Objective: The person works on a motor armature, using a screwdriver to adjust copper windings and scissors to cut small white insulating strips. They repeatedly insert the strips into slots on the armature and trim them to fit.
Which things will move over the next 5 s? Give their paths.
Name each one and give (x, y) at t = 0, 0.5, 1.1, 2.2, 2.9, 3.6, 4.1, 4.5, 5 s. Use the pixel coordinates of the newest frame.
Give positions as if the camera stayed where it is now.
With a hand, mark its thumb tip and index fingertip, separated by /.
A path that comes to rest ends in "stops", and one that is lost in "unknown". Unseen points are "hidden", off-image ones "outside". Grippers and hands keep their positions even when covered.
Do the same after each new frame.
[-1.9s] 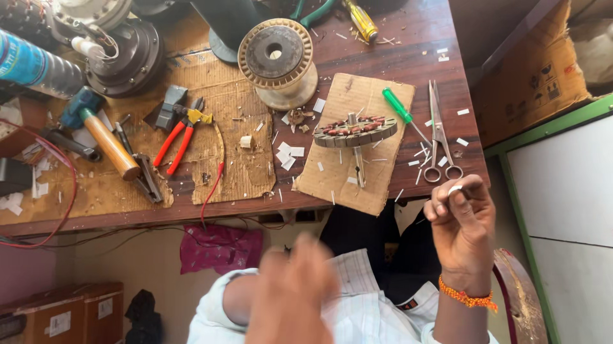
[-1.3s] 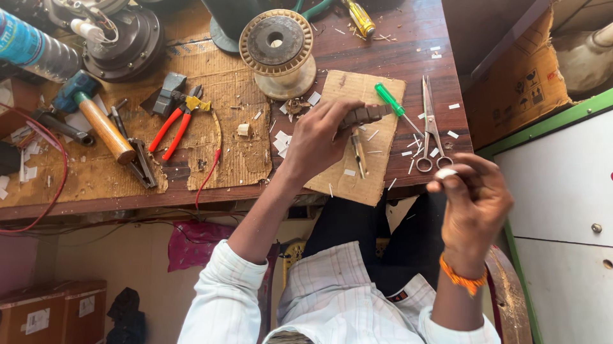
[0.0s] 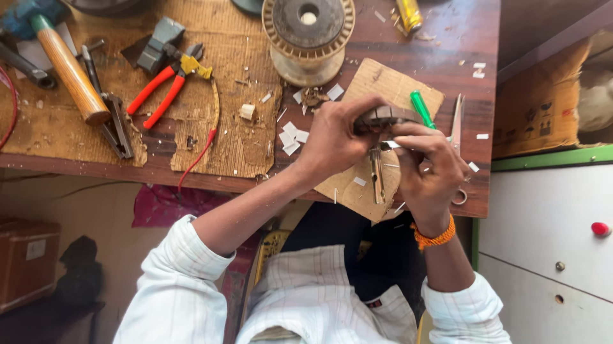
motor armature with copper windings: (381, 121) (389, 121) (391, 124) (403, 130) (415, 119) (389, 143) (384, 146) (380, 160) (384, 172)
small folded white insulating strip: (391, 144) (407, 125) (409, 131) (407, 139) (415, 128) (391, 150) (386, 154) hidden hidden
left hand: (383, 133)/(390, 110) (398, 129)/(396, 110) (404, 140)/(410, 109) (399, 146)/(398, 126) (408, 136)/(397, 123) (379, 155)/(401, 130) (385, 163)/(373, 133) (385, 173)/(370, 146) (387, 185)/(375, 155)
right hand: (396, 143)/(403, 142) (410, 126)/(418, 122) (416, 135)/(420, 126) (415, 152)/(414, 141) (424, 139)/(417, 127) (386, 153)/(418, 118) (387, 154)/(400, 130) (382, 168)/(396, 143) (385, 177)/(401, 160)

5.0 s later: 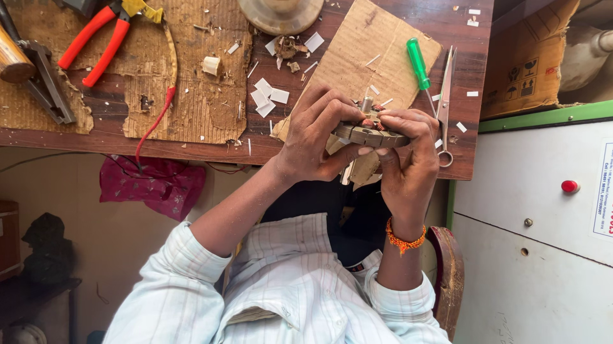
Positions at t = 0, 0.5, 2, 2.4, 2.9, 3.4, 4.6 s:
motor armature with copper windings: (370, 134) (366, 140) (370, 132) (377, 122) (380, 106) (375, 104) (382, 106)
green-handled screwdriver: (421, 76) (421, 76) (421, 76) (421, 76) (421, 76) (416, 55) (440, 163)
left hand: (371, 149)/(359, 115) (365, 164)/(360, 134) (357, 154)/(356, 126) (354, 131)/(374, 109) (362, 121)/(389, 90) (362, 127)/(382, 78) (377, 130)/(394, 93)
right hand: (370, 139)/(386, 121) (373, 153)/(388, 129) (414, 63)/(429, 39) (416, 67)/(438, 31) (395, 142)/(404, 133) (416, 66)/(428, 24) (412, 139)/(460, 129)

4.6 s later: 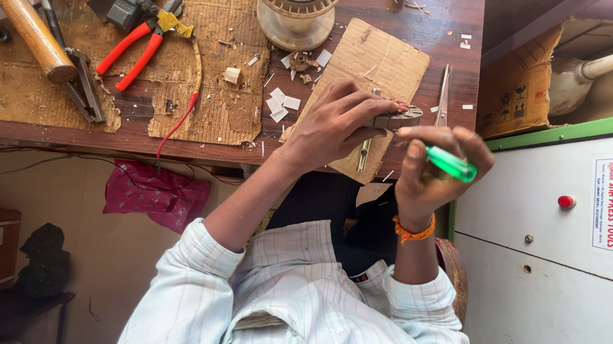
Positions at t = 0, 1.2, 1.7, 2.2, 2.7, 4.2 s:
motor armature with copper windings: (386, 115) (380, 115) (378, 120) (381, 112) (351, 115) (353, 117)
green-handled screwdriver: (441, 159) (438, 157) (416, 177) (439, 157) (416, 181) (407, 168)
left hand: (380, 138)/(397, 102) (367, 125)/(399, 101) (364, 126)/(396, 108) (373, 135)/(395, 107) (346, 139)/(367, 104) (349, 141)/(368, 106)
right hand: (414, 143)/(457, 133) (421, 151)/(463, 159) (402, 169)/(429, 173) (462, 184)/(453, 157) (407, 184)/(423, 166) (389, 157)/(387, 142)

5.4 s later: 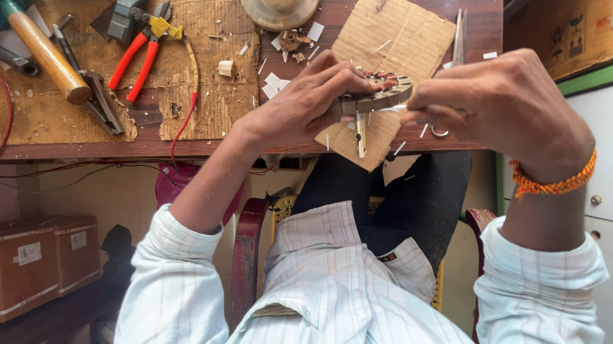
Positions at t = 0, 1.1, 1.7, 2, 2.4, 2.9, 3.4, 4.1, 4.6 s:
green-handled screwdriver: (421, 110) (430, 42) (365, 43) stops
steel scissors: (458, 59) (458, 59) (458, 59) (458, 59) (458, 59) (458, 59) (458, 59) (479, 154) (416, 206)
small white insulating paper piece: hidden hidden hidden (254, 88) (305, 179) (362, 196) (346, 187) (417, 184) (416, 175)
left hand: (349, 121)/(376, 82) (378, 121)/(384, 75) (284, 95)/(267, 79) (276, 87)/(263, 76) (302, 158)/(293, 120) (352, 203)/(351, 181) (351, 194)/(355, 190) (406, 179)/(414, 173) (417, 169)/(416, 165)
right hand: (415, 119)/(429, 106) (439, 42)/(450, 15) (475, 93)/(471, 89) (477, 105)/(470, 107) (324, 183)/(317, 174) (361, 191)/(365, 190) (427, 145)/(441, 142) (452, 194)/(467, 161) (393, 273)/(382, 225)

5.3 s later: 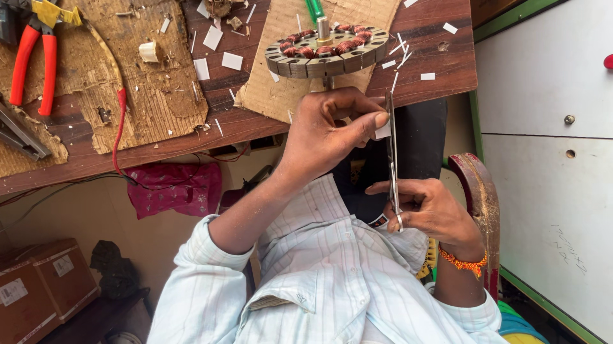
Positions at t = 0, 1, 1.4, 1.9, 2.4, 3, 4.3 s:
steel scissors: (394, 164) (469, 163) (476, 147) (377, 175) (380, 174) (377, 172) (383, 179)
small white insulating paper piece: (382, 129) (387, 159) (391, 153) (368, 138) (369, 137) (363, 134) (379, 143)
left hand: (385, 117)/(382, 118) (392, 166)/(394, 153) (387, 163)/(397, 147) (366, 132)/(368, 125) (368, 129)/(368, 126) (362, 124)/(361, 121) (374, 139)/(375, 133)
right hand: (389, 228)/(375, 194) (390, 166)/(407, 151) (391, 158)/(407, 141) (371, 242)/(352, 191) (371, 244)/(357, 195) (377, 227)/(361, 198) (366, 245)/(358, 199)

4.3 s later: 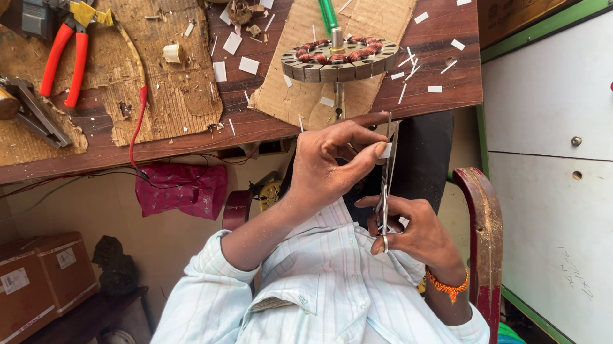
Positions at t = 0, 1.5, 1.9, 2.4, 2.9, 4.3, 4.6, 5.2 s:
steel scissors: (387, 186) (428, 41) stops
small white insulating paper piece: (385, 150) (358, 165) (364, 154) (359, 144) (362, 130) hidden (394, 107) (375, 129)
left hand: (380, 146)/(382, 140) (351, 165)/(349, 160) (357, 158)/(355, 153) (353, 147)/(358, 139) (354, 140)/(354, 124) (371, 143)/(372, 139) (374, 144)/(372, 133) (372, 144)/(365, 138)
right hand: (368, 251)/(361, 206) (430, 93)/(430, 69) (372, 155)/(370, 147) (366, 145)/(370, 139) (363, 127)/(367, 126) (399, 116)/(403, 108) (403, 88)/(397, 84) (375, 122)/(380, 113)

